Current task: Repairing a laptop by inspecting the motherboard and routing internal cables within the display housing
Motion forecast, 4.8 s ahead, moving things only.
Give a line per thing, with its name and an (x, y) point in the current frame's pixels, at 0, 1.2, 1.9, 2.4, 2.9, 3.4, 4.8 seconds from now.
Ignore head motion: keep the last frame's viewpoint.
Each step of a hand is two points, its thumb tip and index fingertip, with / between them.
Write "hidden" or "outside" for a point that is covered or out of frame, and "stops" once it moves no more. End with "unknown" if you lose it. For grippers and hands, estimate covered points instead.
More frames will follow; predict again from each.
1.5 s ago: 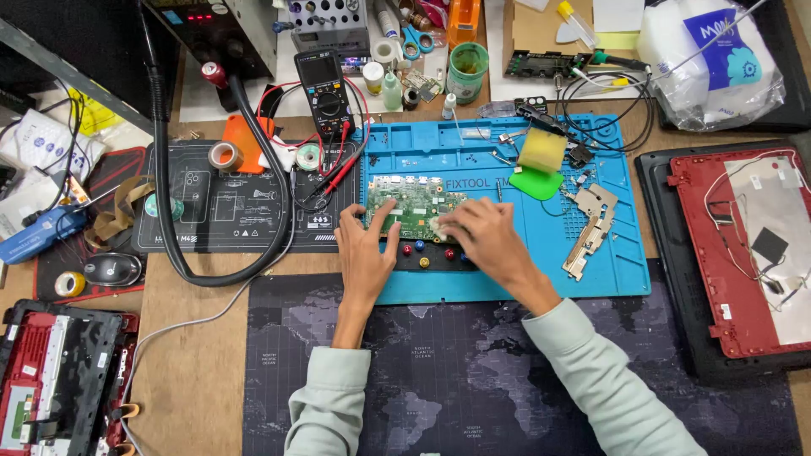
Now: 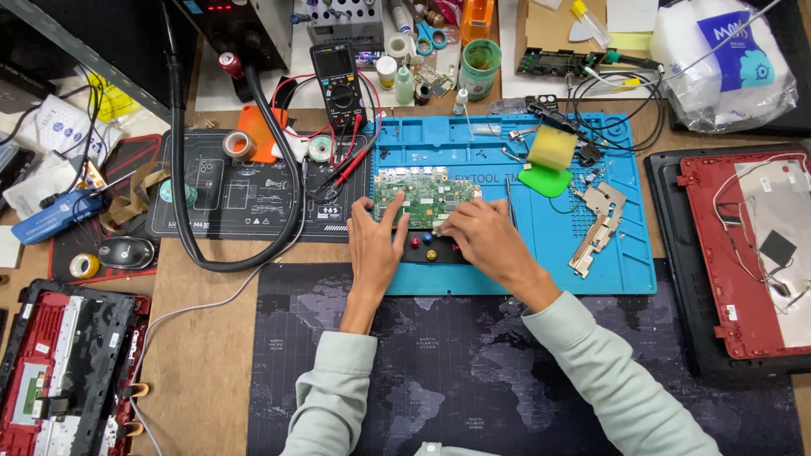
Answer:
small white cotton wad: (441, 225) (442, 228) (456, 211) (478, 189) (451, 207) (501, 177) (524, 126)
right hand: (446, 229)/(447, 233) (449, 226)/(445, 230) (452, 215)/(453, 198) (474, 191)/(475, 179) (445, 218)/(444, 203) (496, 174)/(499, 168) (521, 182)/(506, 154)

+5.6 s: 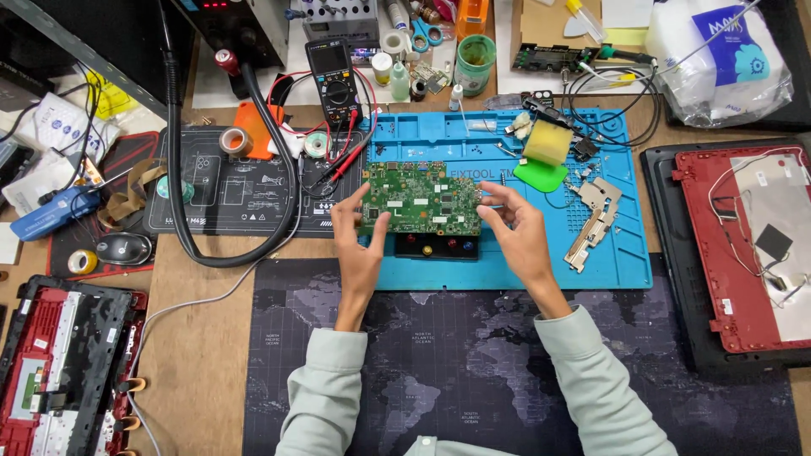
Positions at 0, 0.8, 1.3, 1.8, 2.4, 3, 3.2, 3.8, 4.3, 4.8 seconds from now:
green laptop motherboard: (422, 199) (264, 296) outside outside outside outside stops
dark circuit board holder with coloured knobs: (435, 243) (435, 243) (435, 243) (435, 243) (435, 243) (435, 243) (435, 243) (437, 233) (379, 233) (353, 224)
left hand: (383, 215)/(367, 187) (218, 325)/(214, 308) outside outside outside (305, 284)/(312, 273) (402, 245)/(403, 230) (406, 232)/(399, 216) (317, 220)/(318, 209) (291, 242)/(279, 239)
right hand: (481, 210)/(483, 182) (319, 264)/(302, 246) outside/(93, 448) outside outside (404, 263)/(403, 244) (456, 258)/(459, 234) (480, 235)/(487, 223) (410, 231)/(407, 220) (378, 220)/(375, 212)

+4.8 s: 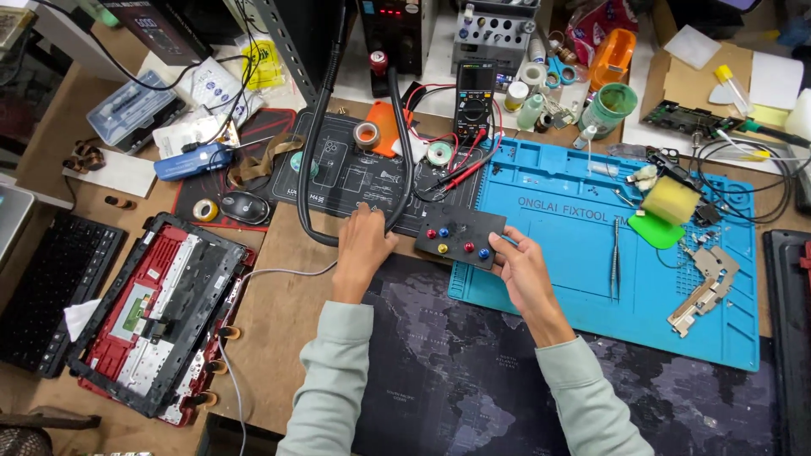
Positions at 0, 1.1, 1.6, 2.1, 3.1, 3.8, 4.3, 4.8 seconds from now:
dark circuit board holder with coloured knobs: (460, 234) (373, 185) (367, 187) stops
metal tweezers: (615, 258) (615, 258) (615, 258) (614, 253) (561, 102) (520, 37) hidden hidden
left hand: (391, 237)/(380, 231) (384, 234)/(386, 217) (399, 243)/(413, 230) (500, 254)/(524, 255) (514, 180)/(512, 186) (505, 171)/(509, 182) (506, 173)/(511, 183) (499, 172)/(506, 180)
right hand: (490, 236)/(484, 228) (411, 206)/(399, 188) (456, 230)/(450, 211) (612, 267)/(631, 250) (550, 87)/(556, 74) (513, 33)/(517, 24) (516, 48)/(513, 4) (546, 140)/(544, 130)

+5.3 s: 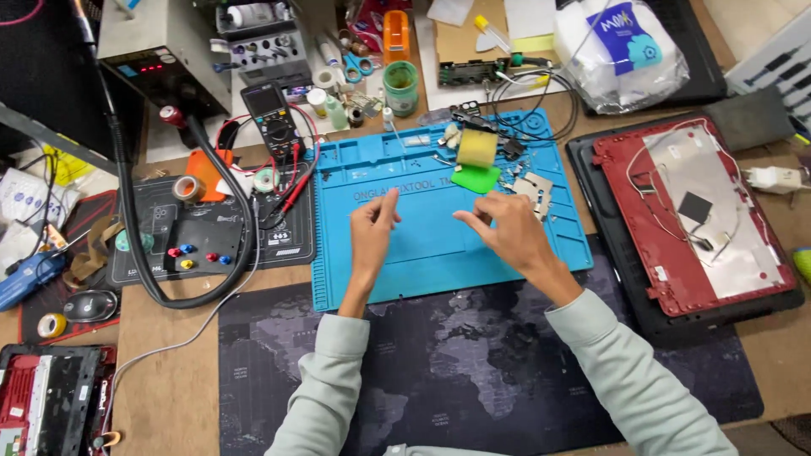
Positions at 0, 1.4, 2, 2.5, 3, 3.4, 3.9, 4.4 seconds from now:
red laptop display cover with foil lining and wires: (692, 213) (669, 215) (545, 227) (412, 263) (386, 268) (374, 272) (371, 271) (377, 268)
left hand: (396, 192)/(399, 223) (642, 232)/(618, 215) (505, 265)/(497, 251) (380, 324)/(372, 337) (358, 333)/(359, 347) (355, 339)/(374, 340) (369, 275)/(377, 285) (353, 225)/(361, 209)
right hand: (458, 214)/(480, 225) (711, 205)/(760, 186) (569, 207)/(600, 171) (400, 239)/(404, 201) (372, 244)/(367, 206) (369, 225)/(363, 207) (426, 242)/(439, 248) (392, 236)/(392, 227)

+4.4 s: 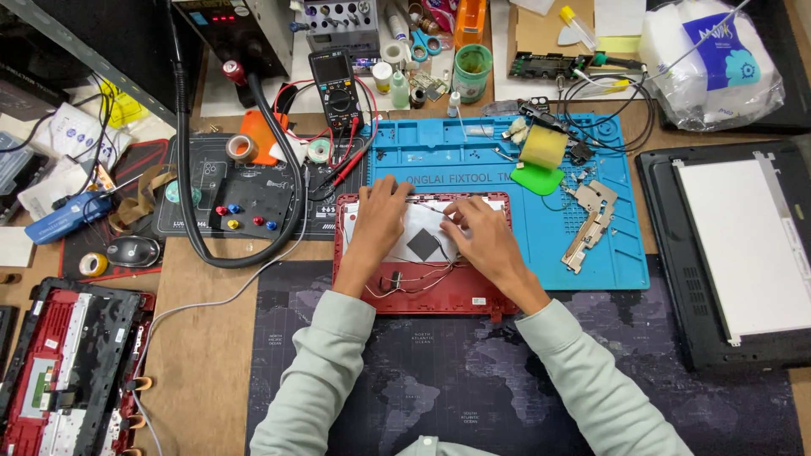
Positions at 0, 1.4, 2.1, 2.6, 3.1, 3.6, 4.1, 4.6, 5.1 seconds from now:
red laptop display cover with foil lining and wires: (423, 253) (426, 290) (433, 302) (466, 250) (467, 262) (466, 268) (463, 277) (464, 278) (459, 282)
left hand: (400, 205)/(410, 190) (409, 245)/(413, 235) (411, 258)/(408, 254) (402, 244)/(410, 231) (404, 263)/(415, 256) (401, 265)/(403, 270) (403, 266)/(403, 271) (407, 262)/(410, 251) (402, 263)/(403, 262)
right hand: (444, 222)/(445, 213) (422, 249)/(425, 248) (430, 240)/(430, 235) (426, 238)/(427, 233) (423, 266)/(423, 266) (414, 254)/(409, 250) (418, 253)/(417, 248) (419, 254)/(417, 250) (421, 259)/(408, 257)

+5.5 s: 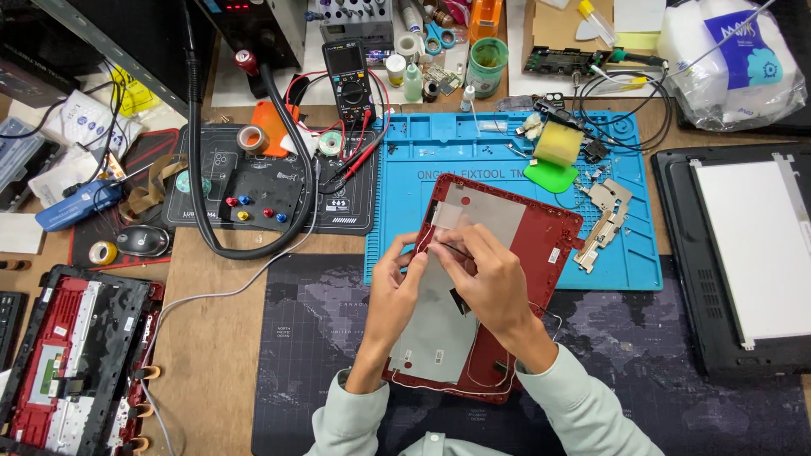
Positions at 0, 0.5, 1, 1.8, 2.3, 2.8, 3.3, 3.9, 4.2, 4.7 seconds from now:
red laptop display cover with foil lining and wires: (479, 288) (479, 289) (478, 291) (479, 297) (477, 305) (493, 322) (495, 329) stops
left hand: (421, 257)/(434, 240) (420, 256)/(423, 252) (422, 250)/(422, 254) (423, 246)/(427, 249) (421, 258)/(426, 257) (432, 281)/(431, 267) (427, 280)/(430, 251) (427, 265)/(434, 246) stops
right hand: (435, 244)/(439, 239) (440, 246)/(438, 242) (436, 251)/(431, 248) (443, 241)/(443, 236) (434, 242)/(430, 238) (456, 240)/(453, 234) (446, 260)/(441, 257) (445, 258)/(437, 256) (444, 262)/(438, 262) (449, 253)/(442, 248)

